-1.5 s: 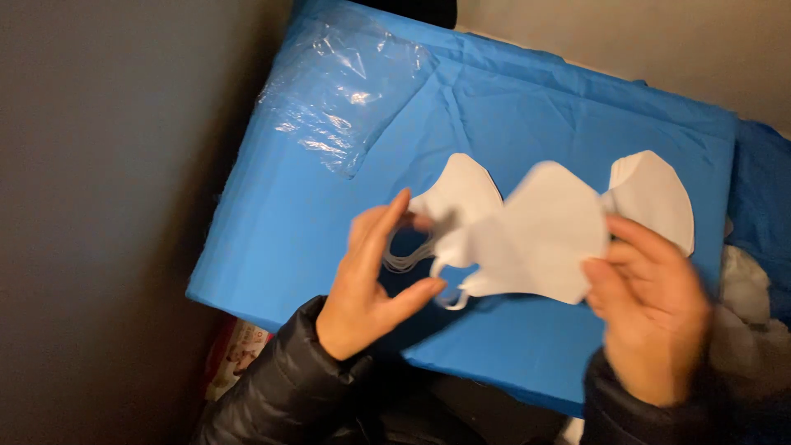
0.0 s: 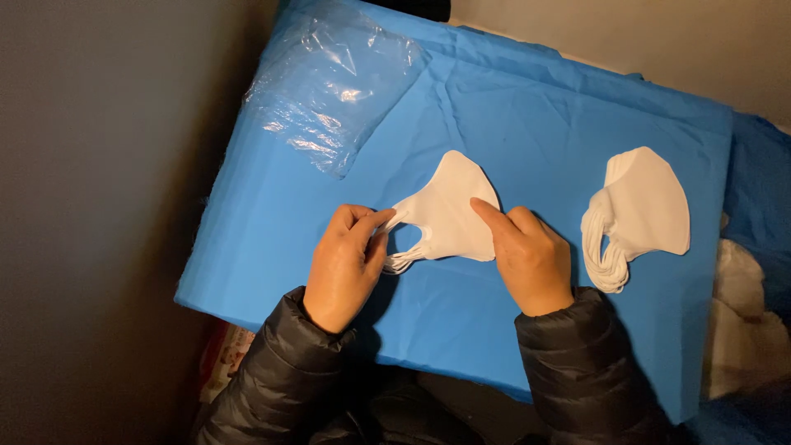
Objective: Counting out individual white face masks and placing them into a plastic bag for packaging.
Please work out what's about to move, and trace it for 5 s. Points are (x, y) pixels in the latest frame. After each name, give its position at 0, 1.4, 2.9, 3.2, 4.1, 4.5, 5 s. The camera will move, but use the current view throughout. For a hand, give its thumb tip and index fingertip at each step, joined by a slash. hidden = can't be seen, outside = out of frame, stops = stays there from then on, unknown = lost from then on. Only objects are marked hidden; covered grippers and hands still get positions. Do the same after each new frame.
white folded face mask: (646, 208) (652, 207) (500, 222) (467, 211) stops
left hand: (382, 239)/(390, 218) (369, 230)/(377, 221) (394, 232)/(398, 195) (391, 231)/(398, 201) (387, 240)/(393, 208) (393, 239)/(384, 202) (384, 241)/(384, 210)
right hand: (502, 216)/(472, 199) (659, 234)/(698, 209) (540, 250)/(551, 203) (510, 220)/(511, 185) (493, 220)/(499, 194) (535, 226)/(545, 198) (649, 232)/(700, 204)

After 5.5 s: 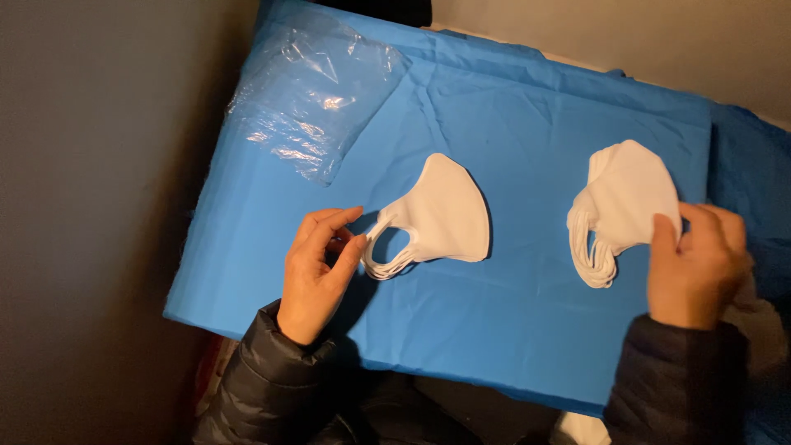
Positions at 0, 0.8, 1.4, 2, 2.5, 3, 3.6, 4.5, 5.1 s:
white folded face mask: (634, 200) (479, 211) (446, 211) (449, 214) (449, 214) (449, 214) (449, 214) hidden hidden
white folded face mask: hidden (634, 199) (634, 199) (634, 199) (634, 199) (636, 202) (640, 203) (460, 212) (445, 213)
left hand: (363, 245)/(362, 214) (389, 227)/(391, 192) (380, 235)/(384, 204) (389, 246)/(370, 203) (377, 240)/(363, 203) (376, 240)/(362, 204) (375, 242)/(363, 202) (383, 225)/(381, 190) (390, 244)/(390, 205)
right hand: (662, 223)/(678, 209) (523, 237)/(529, 195) (489, 226)/(485, 191) (553, 224)/(563, 192) (644, 225)/(692, 201) (642, 226)/(682, 198) (683, 224)/(692, 219) (506, 225)/(509, 189) (486, 221)/(471, 203)

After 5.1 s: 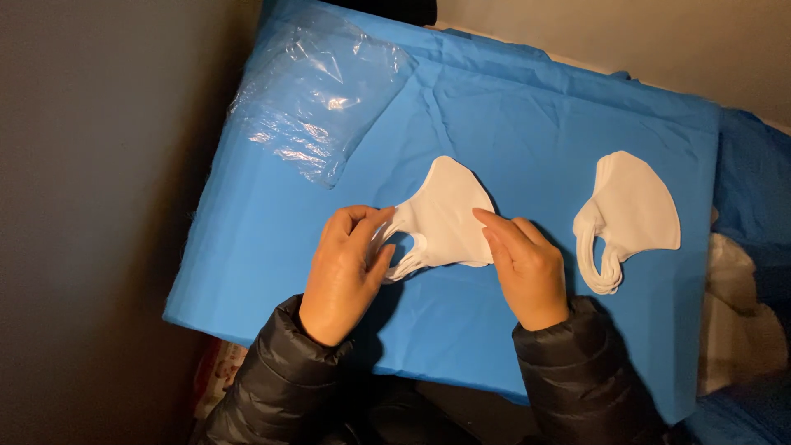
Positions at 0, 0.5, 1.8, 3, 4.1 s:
white folded face mask: (635, 208) (635, 208) (621, 217) (448, 219) (453, 219)
left hand: (391, 249)/(392, 209) (390, 247)/(384, 207) (368, 261)/(369, 241) (387, 250)/(386, 218) (353, 242)/(358, 229)
right hand: (488, 228)/(473, 209) (516, 229)/(514, 202) (657, 263)/(674, 224) (491, 228)/(482, 197) (636, 221)/(675, 190)

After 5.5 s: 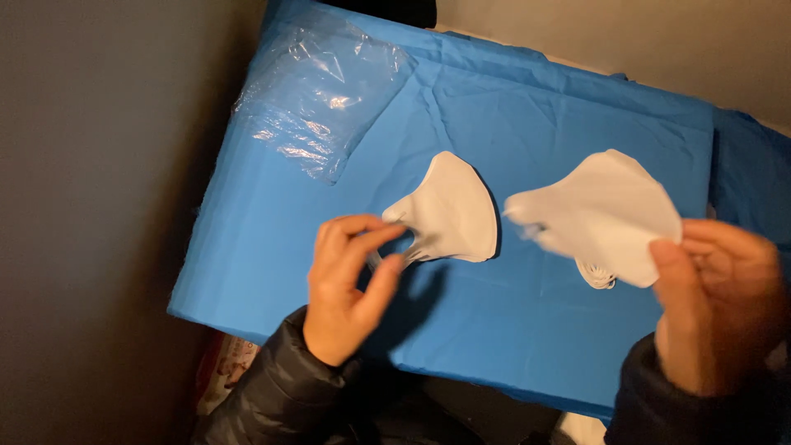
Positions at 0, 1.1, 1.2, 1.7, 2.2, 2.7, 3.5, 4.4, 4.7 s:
white folded face mask: (607, 221) (449, 214) (449, 214) (450, 215) (456, 218) stops
white folded face mask: hidden (630, 205) (630, 205) (630, 205) (630, 205) (630, 205) (638, 212) (484, 236) (486, 272)
left hand: (402, 261)/(401, 232) (378, 240)/(384, 210) (381, 243)/(386, 212) (379, 247)/(390, 211) (381, 241)/(375, 212) (367, 237)/(371, 214) (364, 238)/(369, 214) (399, 261)/(400, 213) (440, 310)/(449, 211)
right hand: (666, 256)/(692, 230) (488, 218)/(480, 191) (488, 219)/(476, 196) (492, 219)/(471, 202) (547, 218)/(542, 198) (638, 230)/(675, 202) (681, 236)/(691, 222) (544, 267)/(556, 225) (569, 311)/(588, 265)

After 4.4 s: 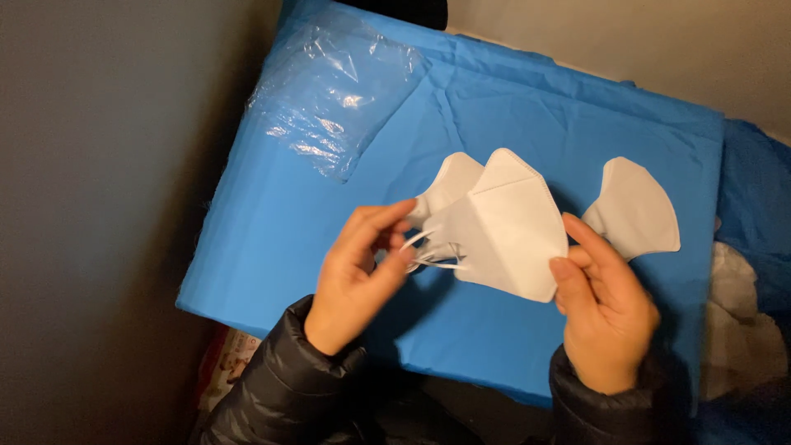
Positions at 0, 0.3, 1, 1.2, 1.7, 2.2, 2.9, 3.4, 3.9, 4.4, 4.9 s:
white folded face mask: (503, 230) (508, 263) (472, 205) (471, 202) (488, 201) (516, 201) (516, 201) (516, 201) (516, 201) hidden hidden
white folded face mask: (637, 210) (637, 210) (637, 210) (637, 210) (637, 210) (637, 210) (637, 210) (656, 220) (538, 254) (487, 213) (476, 214)
left hand: (411, 257)/(414, 209) (452, 305)/(463, 207) (395, 229)/(403, 196) (401, 235)/(404, 199) (396, 238)/(405, 203) (358, 225)/(367, 212) (346, 229)/(358, 224) (348, 230)/(360, 223) (453, 299)/(448, 215) (402, 225)/(406, 192) (414, 243)/(407, 202)
right hand: (554, 268)/(567, 227) (579, 311)/(599, 266) (511, 220)/(507, 189) (504, 219)/(488, 198) (513, 224)/(485, 206) (549, 223)/(544, 200) (643, 233)/(681, 206) (696, 243)/(711, 229) (582, 298)/(611, 250) (521, 230)/(531, 191) (505, 228)/(493, 202)

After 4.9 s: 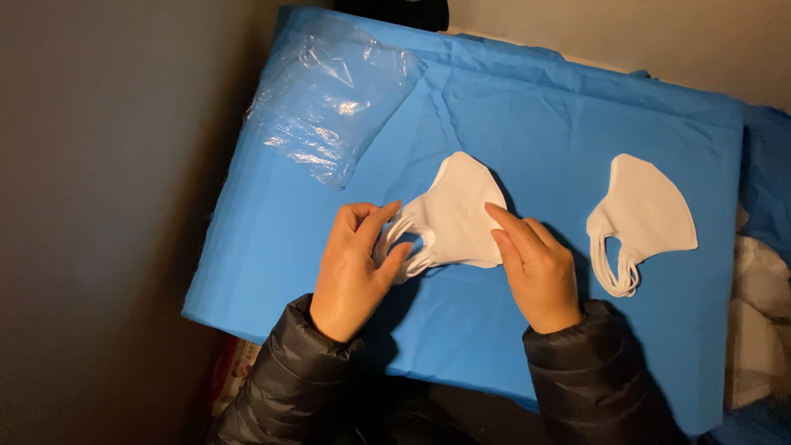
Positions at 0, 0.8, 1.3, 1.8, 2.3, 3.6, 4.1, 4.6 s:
white folded face mask: (649, 210) (649, 210) (649, 210) (657, 214) (607, 251) (466, 215) (463, 217) (471, 214)
left hand: (406, 247)/(398, 206) (362, 237)/(367, 216) (346, 242)/(357, 229) (349, 242)/(358, 229) (467, 311)/(439, 202) (403, 252)/(403, 213) (396, 252)/(402, 212) (375, 234)/(380, 210)
right hand: (498, 228)/(485, 203) (581, 222)/(587, 201) (652, 233)/(689, 204) (691, 231)/(709, 228) (647, 301)/(686, 263) (506, 228)/(490, 204) (506, 229)/(488, 205) (662, 232)/(700, 197)

